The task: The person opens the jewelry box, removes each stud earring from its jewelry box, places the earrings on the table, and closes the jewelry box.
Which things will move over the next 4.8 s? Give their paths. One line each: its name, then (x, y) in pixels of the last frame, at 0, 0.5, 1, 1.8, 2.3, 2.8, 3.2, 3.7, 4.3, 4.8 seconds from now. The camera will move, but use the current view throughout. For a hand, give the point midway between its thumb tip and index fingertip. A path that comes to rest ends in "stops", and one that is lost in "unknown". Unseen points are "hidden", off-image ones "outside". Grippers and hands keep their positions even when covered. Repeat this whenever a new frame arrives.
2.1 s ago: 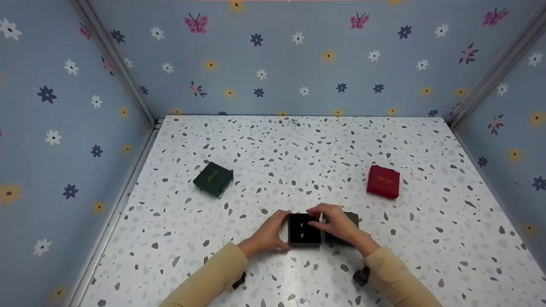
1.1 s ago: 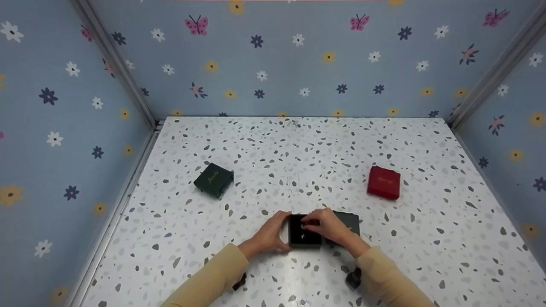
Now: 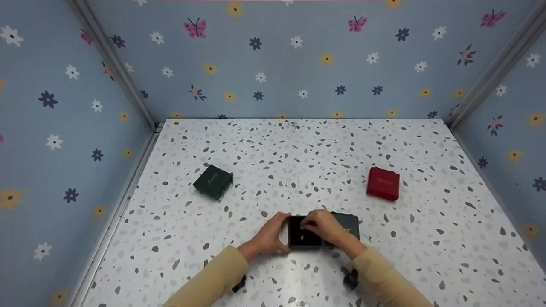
small stud earring: (301, 227) (301, 227) (301, 226) (301, 225) (300, 223) (301, 214) (305, 204) (308, 195) (315, 189) (316, 189)
right hand: (295, 222) (295, 222) (295, 221) (295, 219) (294, 217) (296, 209) (300, 198) (306, 189) (311, 183) (312, 182)

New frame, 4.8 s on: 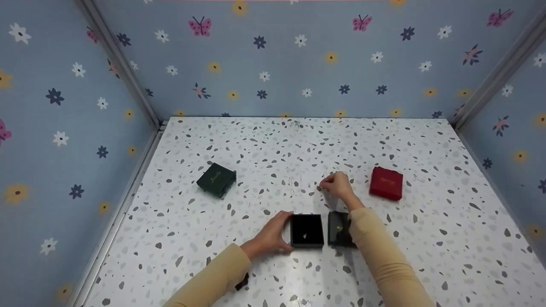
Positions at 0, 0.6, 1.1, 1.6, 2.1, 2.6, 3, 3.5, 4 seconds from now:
right hand: (315, 181) (316, 182) (316, 182) (317, 181) (318, 180) (319, 179) (317, 184) (311, 194) (304, 205)

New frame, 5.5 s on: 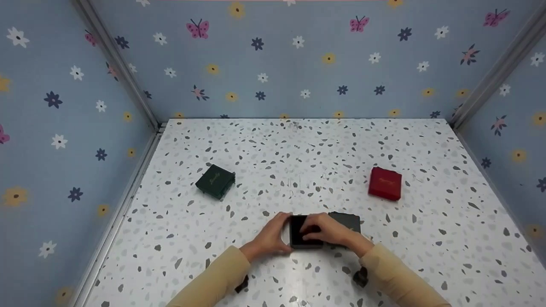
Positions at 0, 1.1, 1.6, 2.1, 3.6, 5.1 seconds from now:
small stud earring: (303, 237) (304, 237) (302, 236) (301, 235) (306, 210) (319, 193)
right hand: (295, 231) (296, 233) (295, 231) (295, 229) (300, 205) (314, 188)

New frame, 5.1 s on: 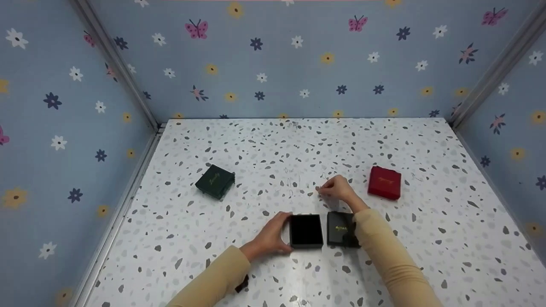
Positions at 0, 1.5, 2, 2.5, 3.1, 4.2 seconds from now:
right hand: (314, 187) (316, 190) (319, 192) (322, 198) (326, 206) (327, 222)

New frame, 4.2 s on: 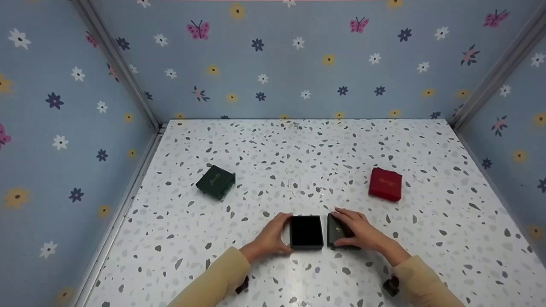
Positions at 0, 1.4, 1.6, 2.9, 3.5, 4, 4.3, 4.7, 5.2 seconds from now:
dark gray jewelry box lid with gold lettering: (344, 230) (338, 229) (337, 229) (317, 229) (307, 229) stops
right hand: (327, 223) (324, 225) (323, 225) (303, 225) (295, 225) stops

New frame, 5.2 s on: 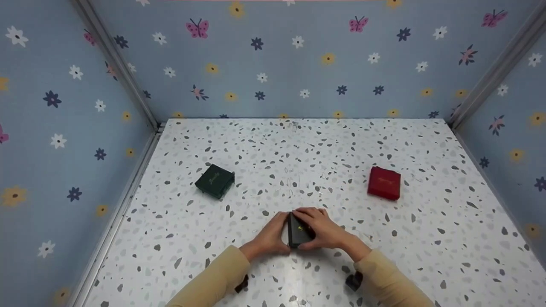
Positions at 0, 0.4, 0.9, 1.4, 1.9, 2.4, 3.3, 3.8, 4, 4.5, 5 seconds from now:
left hand: (286, 227) (289, 227) (288, 226) (292, 223) (297, 220) (307, 221) (310, 227) (307, 227) stops
right hand: (290, 225) (290, 226) (290, 226) (292, 227) (299, 219) (316, 199) (350, 169) (362, 168) (365, 171) (369, 177) (372, 177)

